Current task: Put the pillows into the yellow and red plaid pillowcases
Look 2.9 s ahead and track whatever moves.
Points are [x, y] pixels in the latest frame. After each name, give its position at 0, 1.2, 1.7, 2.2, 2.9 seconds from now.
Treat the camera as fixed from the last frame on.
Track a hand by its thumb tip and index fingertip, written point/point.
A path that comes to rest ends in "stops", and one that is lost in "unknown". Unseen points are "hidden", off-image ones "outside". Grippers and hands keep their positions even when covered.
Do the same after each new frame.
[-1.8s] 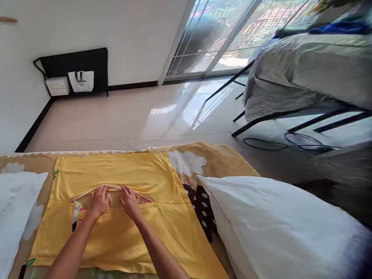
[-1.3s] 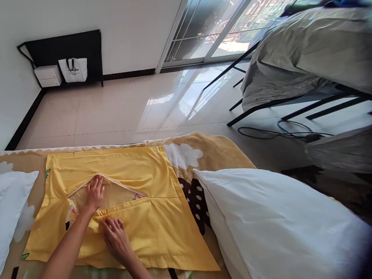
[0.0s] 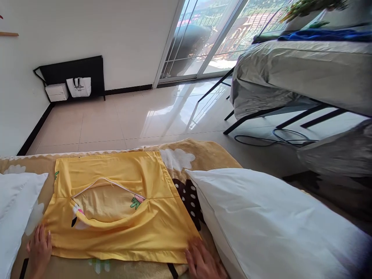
yellow pillowcase: [113, 208] [97, 194] stops
white pillow with dark trim: [273, 225] hidden hidden [156, 240] [162, 250]
left hand: [50, 231]/[45, 218] [84, 220]/[92, 215] unknown

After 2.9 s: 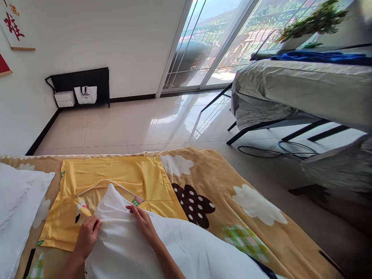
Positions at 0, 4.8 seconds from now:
yellow pillowcase: [105, 186] [94, 172]
white pillow with dark trim: [160, 248] [155, 213]
left hand: [101, 220]/[101, 227] [85, 208]/[79, 204]
right hand: [133, 204]/[125, 209] [93, 188]/[91, 181]

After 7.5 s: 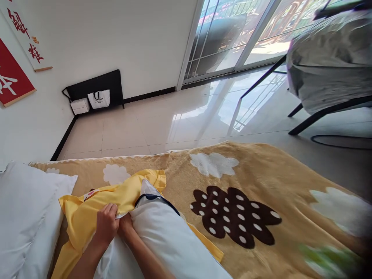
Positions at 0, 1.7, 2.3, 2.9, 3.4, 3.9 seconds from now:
yellow pillowcase: [105, 200] [94, 201] [139, 196] stops
white pillow with dark trim: hidden [145, 238] [121, 252] [119, 258] [116, 256] [117, 255]
left hand: [112, 213]/[117, 212] outside [139, 243]/[132, 208] [132, 232]/[139, 218] [110, 240]/[117, 234] [118, 256]/[121, 227]

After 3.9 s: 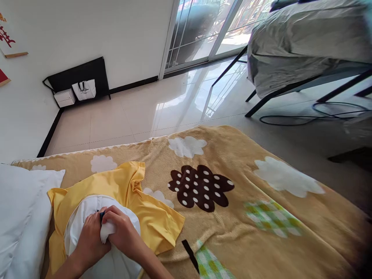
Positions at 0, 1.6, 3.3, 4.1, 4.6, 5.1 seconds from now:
yellow pillowcase: [116, 190] [110, 178] [104, 158] [119, 193] [115, 222] [120, 222]
white pillow with dark trim: [103, 236] [124, 214] [96, 206] [134, 227] [127, 209] [125, 221]
left hand: [106, 237]/[107, 211] [109, 184]/[114, 184] [61, 164]/[66, 161] [89, 215]/[90, 208] [66, 208]/[65, 207] [68, 219]/[68, 212]
right hand: [113, 226]/[107, 221] [117, 180]/[114, 190] [151, 160]/[130, 130] [191, 237]/[183, 230] [174, 200]/[171, 197] [190, 202]/[188, 200]

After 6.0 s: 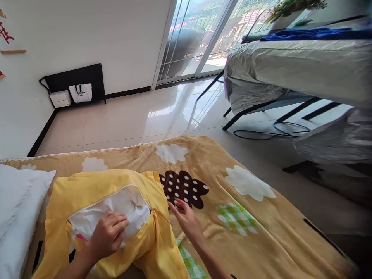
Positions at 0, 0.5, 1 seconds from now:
yellow pillowcase: [108, 225] [103, 215] [106, 208]
white pillow with dark trim: [110, 219] [106, 203] [103, 197]
left hand: [116, 225]/[124, 218] [65, 199]/[64, 200] unknown
right hand: [165, 205]/[166, 202] [144, 201]/[141, 198] [162, 202]/[167, 205]

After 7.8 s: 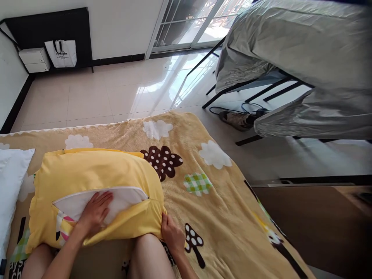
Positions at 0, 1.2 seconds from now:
yellow pillowcase: [96, 194] [97, 184]
white pillow with dark trim: [99, 203] [92, 197]
left hand: [110, 213]/[117, 202] [141, 186]/[145, 172]
right hand: [160, 216]/[158, 220] [153, 164]/[149, 158]

